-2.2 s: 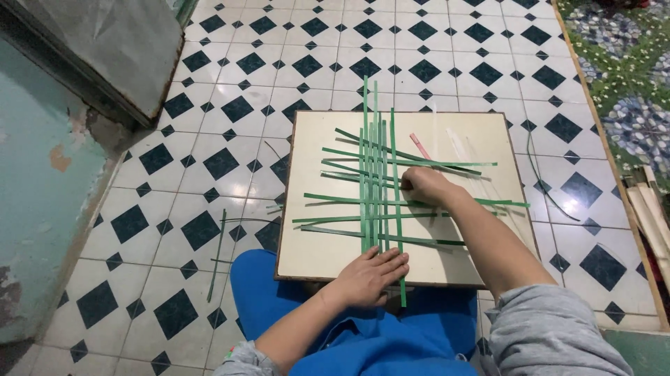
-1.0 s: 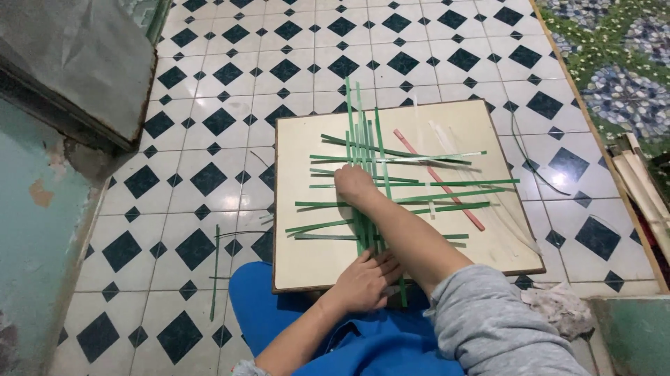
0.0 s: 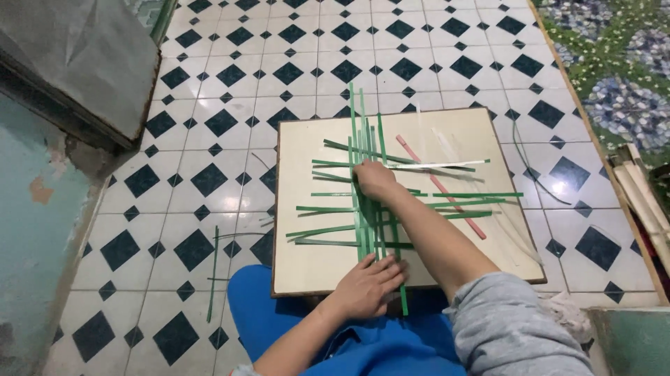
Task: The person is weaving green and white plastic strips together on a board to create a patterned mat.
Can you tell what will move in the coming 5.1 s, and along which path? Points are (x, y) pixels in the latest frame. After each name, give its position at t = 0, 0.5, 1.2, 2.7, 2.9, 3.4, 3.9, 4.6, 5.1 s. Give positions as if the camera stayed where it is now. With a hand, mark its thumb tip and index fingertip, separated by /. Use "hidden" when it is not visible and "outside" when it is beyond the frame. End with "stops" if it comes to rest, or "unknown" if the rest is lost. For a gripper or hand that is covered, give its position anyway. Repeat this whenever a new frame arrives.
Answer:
right hand: (364, 177)/(357, 178) (365, 180)/(360, 187) (337, 187)/(338, 183) (357, 166)/(353, 162) (360, 171)/(351, 168) (368, 164)/(362, 159) (401, 160)/(388, 156) (406, 155)/(398, 157) (360, 157)/(355, 147)

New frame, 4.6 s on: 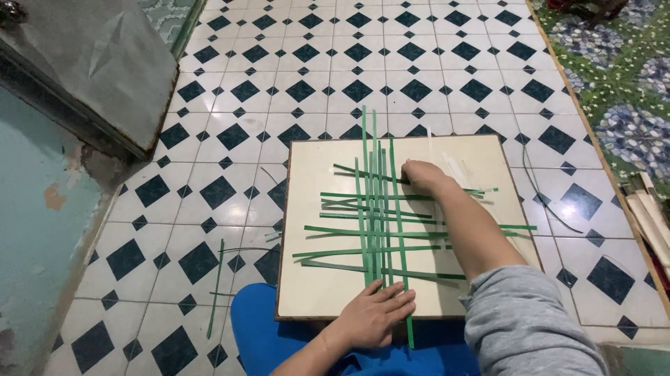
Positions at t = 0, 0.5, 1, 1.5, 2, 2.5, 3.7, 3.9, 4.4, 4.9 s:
dark green doubled strip: (407, 181) (408, 181) (407, 185) (406, 192) (410, 207) stops
translucent white strip: (512, 252) (512, 252) (512, 252) (512, 252) (512, 252) hidden (506, 250) (503, 254) (521, 270) (573, 288)
left hand: (393, 334)/(416, 305) (393, 334)/(415, 305) (393, 335)/(415, 306) (392, 335)/(418, 311) (409, 342)/(417, 306) (410, 322)/(415, 286) (405, 325)/(411, 290) (404, 326)/(412, 291) (405, 322)/(408, 286) (379, 314)/(394, 265)
right hand: (414, 182)/(406, 184) (369, 183)/(364, 172) (363, 192)/(362, 177) (364, 193)/(360, 188) (438, 271)/(436, 257) (499, 251)/(501, 241) (545, 284)/(551, 280) (541, 284)/(543, 277) (572, 309)/(570, 304) (625, 345)/(626, 334)

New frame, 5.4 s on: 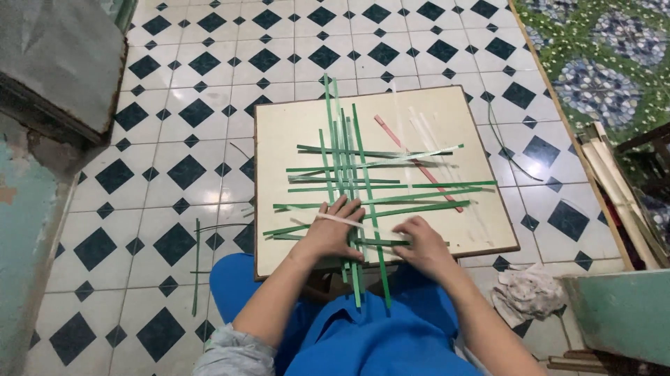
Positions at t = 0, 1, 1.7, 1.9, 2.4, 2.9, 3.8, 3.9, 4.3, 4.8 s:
dark green doubled strip: (360, 241) (367, 232) (368, 244) (369, 244) (368, 248) (368, 255) (364, 248) stops
translucent white strip: (343, 220) (336, 209) (329, 239) (334, 243) (325, 240) (327, 236) (393, 174) (389, 175) (402, 180) (402, 180)
left hand: (365, 261)/(364, 211) (361, 256)/(363, 210) (337, 272)/(334, 261) (349, 281)/(337, 274) (351, 275)/(345, 265) (333, 277)/(341, 260) (327, 252)/(331, 248) (326, 252)/(331, 249) (326, 256)/(330, 250) (332, 255)/(335, 245)
right hand: (397, 251)/(395, 231) (381, 228)/(383, 218) (378, 239)/(372, 230) (384, 236)/(379, 231) (369, 262)/(374, 251) (372, 255)/(369, 244) (436, 197)/(435, 189) (428, 199)/(427, 190) (380, 244)/(378, 239) (396, 241)/(394, 235)

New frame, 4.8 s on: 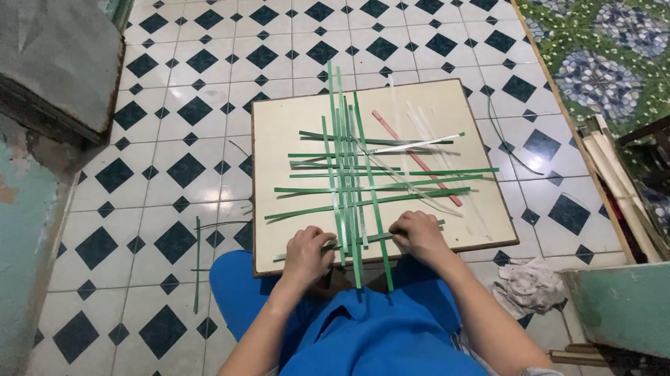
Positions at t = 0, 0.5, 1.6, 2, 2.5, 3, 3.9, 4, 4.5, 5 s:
dark green doubled strip: (360, 241) (366, 236) (382, 231) (383, 232) (385, 230) (383, 234) (387, 234) (387, 232) (386, 235) (385, 253)
light green strip: (332, 185) (332, 185) (332, 185) (332, 185) (332, 185) (328, 181) (328, 183) (328, 183) (322, 201) (322, 201)
left hand: (330, 252)/(333, 242) (358, 255)/(353, 233) (347, 253)/(346, 220) (349, 251)/(349, 219) (348, 261)/(350, 218) (327, 241)/(335, 217) (329, 221)/(335, 207) (330, 221)/(335, 207) (369, 180)/(358, 156) (364, 199)/(355, 173)
right hand: (395, 238)/(393, 232) (401, 233)/(400, 228) (353, 247)/(361, 227) (357, 246)/(358, 225) (357, 246)/(356, 224) (356, 246)/(356, 223) (359, 246)/(356, 223) (360, 246)/(356, 223) (361, 247)/(356, 225) (381, 257)/(380, 241)

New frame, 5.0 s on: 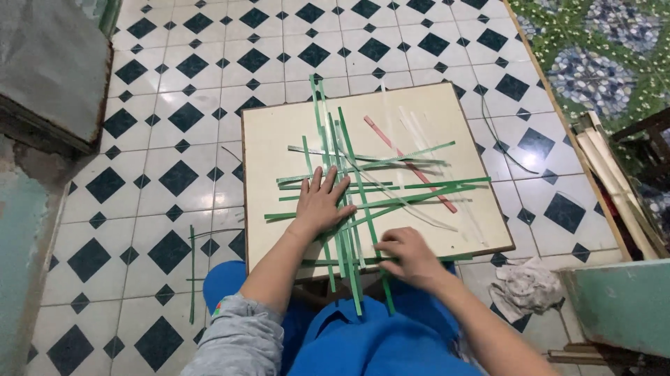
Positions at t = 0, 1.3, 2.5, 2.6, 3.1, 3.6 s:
dark green doubled strip: (381, 260) (371, 250) (370, 245) (371, 247) (367, 232) (366, 231)
left hand: (358, 206)/(348, 179) (358, 211)/(349, 184) (329, 257)/(348, 223) (328, 256)/(347, 223) (327, 250)/(344, 221) (329, 248)/(347, 221)
right hand: (377, 264)/(376, 248) (378, 241)/(379, 234) (392, 236)/(394, 231) (380, 250)/(378, 235) (378, 231)/(366, 211) (375, 229)/(367, 213)

